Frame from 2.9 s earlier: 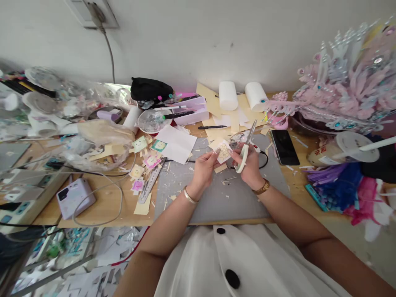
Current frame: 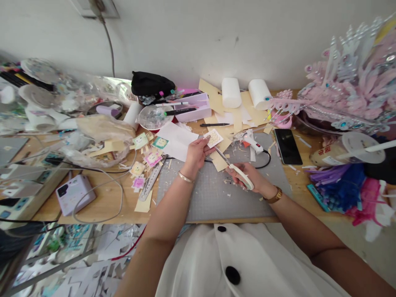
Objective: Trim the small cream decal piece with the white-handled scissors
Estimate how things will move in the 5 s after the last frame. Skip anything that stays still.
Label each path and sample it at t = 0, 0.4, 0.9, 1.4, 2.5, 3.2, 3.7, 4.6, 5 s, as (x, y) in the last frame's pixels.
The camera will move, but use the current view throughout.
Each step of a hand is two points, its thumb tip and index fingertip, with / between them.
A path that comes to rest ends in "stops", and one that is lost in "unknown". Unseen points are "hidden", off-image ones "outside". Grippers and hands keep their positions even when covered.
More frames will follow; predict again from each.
white-handled scissors: (235, 168) (234, 169) (234, 169) (236, 177) (238, 182) (238, 182) (238, 182) (237, 182) (240, 175)
right hand: (223, 172)/(231, 176) (224, 173)/(229, 175) (225, 175)/(227, 174) (238, 182)/(239, 175) unknown

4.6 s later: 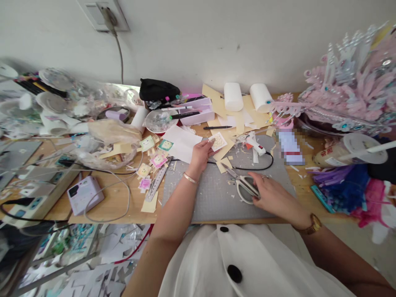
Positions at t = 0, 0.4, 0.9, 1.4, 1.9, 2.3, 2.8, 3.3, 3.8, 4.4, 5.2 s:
white-handled scissors: (241, 182) (243, 176) (242, 166) (245, 168) (241, 170) (240, 170) (239, 170) (240, 170) (243, 168) (240, 166) (241, 166)
right hand: (258, 195)/(246, 176) (258, 193)/(242, 171) (236, 179)/(228, 166) (240, 168)/(238, 175) (233, 173)/(239, 180) (231, 176)/(235, 178) (230, 176)/(235, 178) (233, 174)/(230, 174) (238, 174)/(230, 168) (238, 170)/(230, 169) (237, 170)/(233, 171)

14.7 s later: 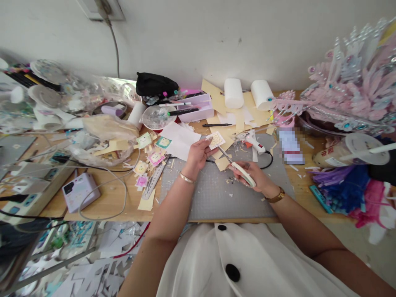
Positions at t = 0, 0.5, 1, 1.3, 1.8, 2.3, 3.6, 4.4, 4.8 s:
right hand: (231, 171)/(228, 171) (232, 171)/(233, 174) (232, 171)/(229, 171) (232, 171)/(228, 169) (233, 171)/(237, 176) (232, 171)/(230, 171) (235, 170)/(237, 173) (232, 170)/(237, 173) (231, 170)/(231, 170)

